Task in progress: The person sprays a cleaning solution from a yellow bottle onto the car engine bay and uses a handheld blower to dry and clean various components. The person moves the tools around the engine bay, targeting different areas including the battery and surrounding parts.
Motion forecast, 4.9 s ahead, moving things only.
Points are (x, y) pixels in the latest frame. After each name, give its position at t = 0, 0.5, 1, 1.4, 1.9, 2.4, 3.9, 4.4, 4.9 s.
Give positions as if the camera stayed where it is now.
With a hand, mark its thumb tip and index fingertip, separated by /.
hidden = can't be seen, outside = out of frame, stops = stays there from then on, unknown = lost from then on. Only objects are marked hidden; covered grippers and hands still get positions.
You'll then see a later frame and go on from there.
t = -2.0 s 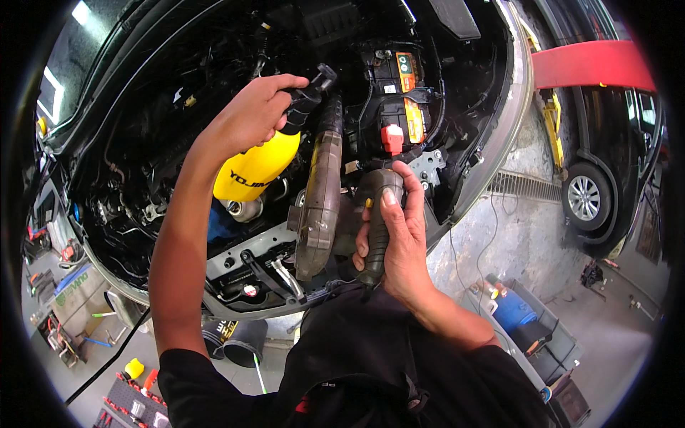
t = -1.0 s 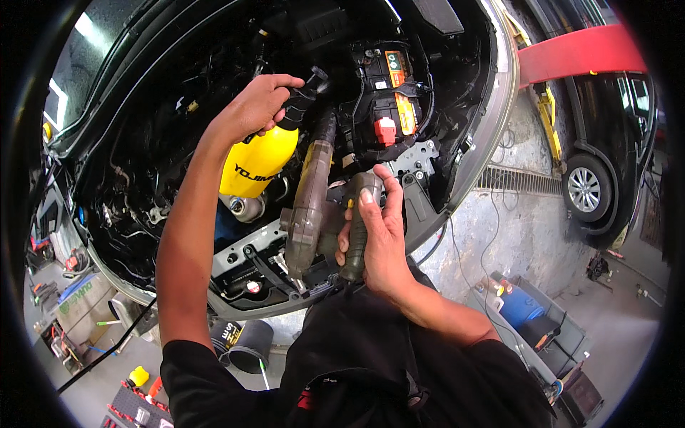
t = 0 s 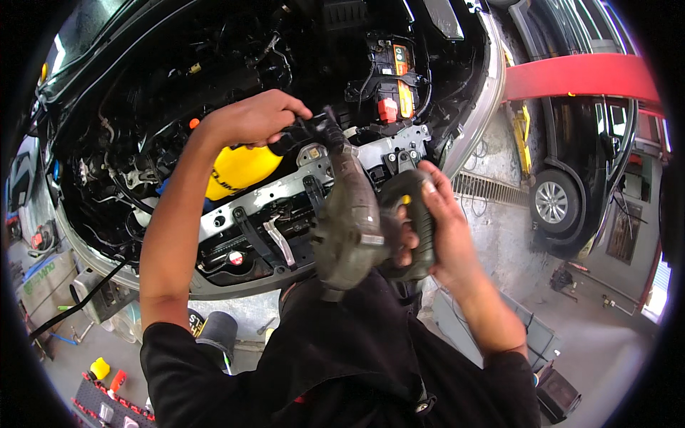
yellow pump spray bottle: (253, 160) (212, 195) (223, 176) (220, 173) (233, 169) (223, 152) (172, 172) (153, 166) (145, 181)
grey handheld blower: (362, 223) (439, 162) (414, 118) (432, 118) (420, 103) (402, 90) (282, 87) (284, 99) (262, 118)
left hand: (282, 122)/(303, 116) (229, 164)/(253, 154) (240, 155)/(260, 147) (240, 159)/(261, 150) (248, 143)/(264, 134) (245, 143)/(261, 134) (193, 209)/(217, 204) (162, 220)/(188, 218) (159, 235)/(172, 240)
right hand: (428, 183)/(420, 166) (441, 116)/(420, 97) (397, 81)/(372, 71) (433, 79)/(404, 70) (407, 65)/(384, 54) (392, 50)/(371, 44) (260, 74)/(243, 82) (244, 103)/(226, 112) (224, 121)/(209, 133)

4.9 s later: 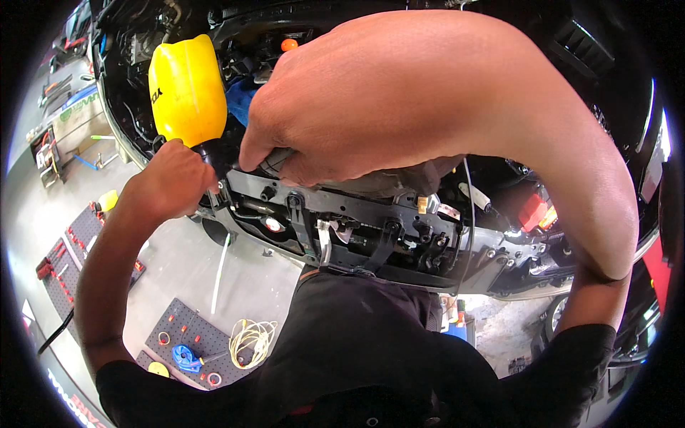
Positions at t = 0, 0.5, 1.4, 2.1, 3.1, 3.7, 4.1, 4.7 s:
yellow pump spray bottle: (190, 107) (183, 109) (227, 99) (230, 94) (210, 169) (204, 202) (232, 304) (267, 331)
grey handheld blower: (380, 177) (371, 173) (413, 175) (385, 173) (420, 161) (404, 202) (405, 403) (411, 370)
left hand: (189, 188)/(205, 193) (181, 189)/(199, 192) (205, 192)/(235, 194) (218, 180)/(251, 179) (205, 269)/(247, 259) (212, 300)/(244, 277) (247, 349)/(241, 333) (289, 350)/(272, 332)
right hand: (307, 155)/(278, 139) (302, 150)/(278, 136) (338, 155)/(309, 135) (341, 161)/(321, 143) (365, 154)/(352, 132) (365, 205)/(348, 169) (323, 402)/(346, 286) (408, 390)/(439, 334)

